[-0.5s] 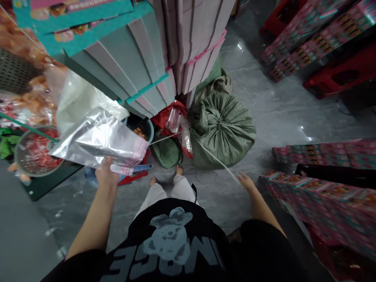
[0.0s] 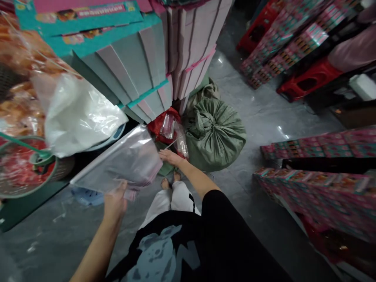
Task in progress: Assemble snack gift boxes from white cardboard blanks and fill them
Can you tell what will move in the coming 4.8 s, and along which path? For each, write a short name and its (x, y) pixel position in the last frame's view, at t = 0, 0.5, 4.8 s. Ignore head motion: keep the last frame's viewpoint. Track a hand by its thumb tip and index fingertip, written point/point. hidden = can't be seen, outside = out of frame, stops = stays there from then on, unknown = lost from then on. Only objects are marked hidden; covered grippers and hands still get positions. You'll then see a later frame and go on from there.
stack of clear plastic bags: (120, 163) (127, 151) outside
left hand: (127, 179)/(121, 177) (135, 167)/(132, 164) outside
right hand: (165, 157)/(160, 155) (209, 145)/(205, 153) outside

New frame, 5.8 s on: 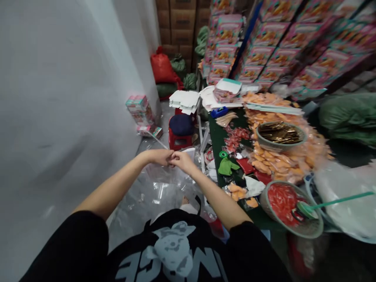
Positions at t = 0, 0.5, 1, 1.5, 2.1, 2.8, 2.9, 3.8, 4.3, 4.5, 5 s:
stack of clear plastic bags: (164, 179) (181, 150) (181, 124) (215, 122) (223, 123) (230, 124) stops
left hand: (171, 166)/(174, 160) (188, 143)/(188, 144) (190, 120)/(191, 121) (220, 120)/(220, 121) (231, 118)/(229, 118) (231, 121)/(231, 124) (232, 122)/(230, 123) (235, 118)/(232, 121) (231, 119)/(229, 120) (234, 122)/(231, 123) (231, 125)/(230, 124)
right hand: (169, 161)/(171, 160) (186, 138)/(186, 139) (188, 106)/(189, 103) (223, 108)/(222, 110) (235, 109)/(233, 111) (230, 120)/(229, 122) (233, 120)/(231, 122) (234, 120)/(230, 121) (232, 127)/(229, 128) (231, 129)/(229, 129) (232, 124)/(231, 123)

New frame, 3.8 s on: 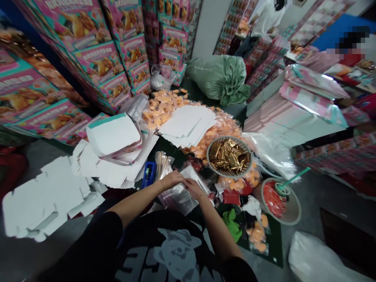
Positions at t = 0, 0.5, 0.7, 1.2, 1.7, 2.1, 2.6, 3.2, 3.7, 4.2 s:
left hand: (183, 180)/(184, 184) (181, 184)/(179, 185) (187, 182)/(184, 185) (187, 188)/(184, 187) (184, 186)/(183, 185) (183, 187)/(185, 188) (188, 183)/(189, 185) (183, 182)/(182, 184) (181, 177)/(181, 171) (186, 179)/(183, 173)
right hand: (183, 180)/(180, 182) (188, 185)/(186, 188) (188, 185)/(187, 187) (187, 186)/(184, 185) (188, 185)/(186, 185) (188, 187)/(185, 183) (187, 184)/(184, 185) (185, 183)/(184, 184) (198, 199)/(199, 197) (199, 199)/(196, 201)

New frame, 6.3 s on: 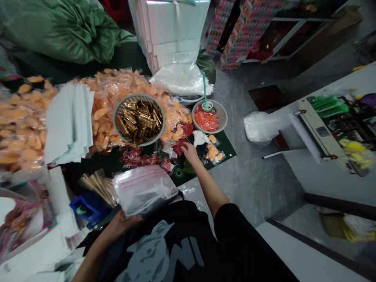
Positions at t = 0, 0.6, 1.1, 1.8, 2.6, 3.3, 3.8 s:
stack of clear plastic bags: (145, 190) (140, 193) (141, 192) (135, 193) (147, 186) (189, 140) (186, 148)
bundle of red packets: (180, 146) (188, 145) (189, 134) (186, 131) (219, 141) (230, 150) (187, 198)
left hand: (140, 217)/(140, 209) (138, 209)/(135, 206) (137, 208)/(136, 204) (134, 207)/(133, 206) (142, 200)/(139, 200) (179, 146)/(176, 147) (188, 208)/(183, 193)
right hand: (180, 147)/(180, 144) (191, 142)/(195, 137) (188, 134)/(191, 131) (184, 128)/(187, 126) (223, 140)/(232, 138) (237, 151)/(237, 149) (193, 201)/(193, 184)

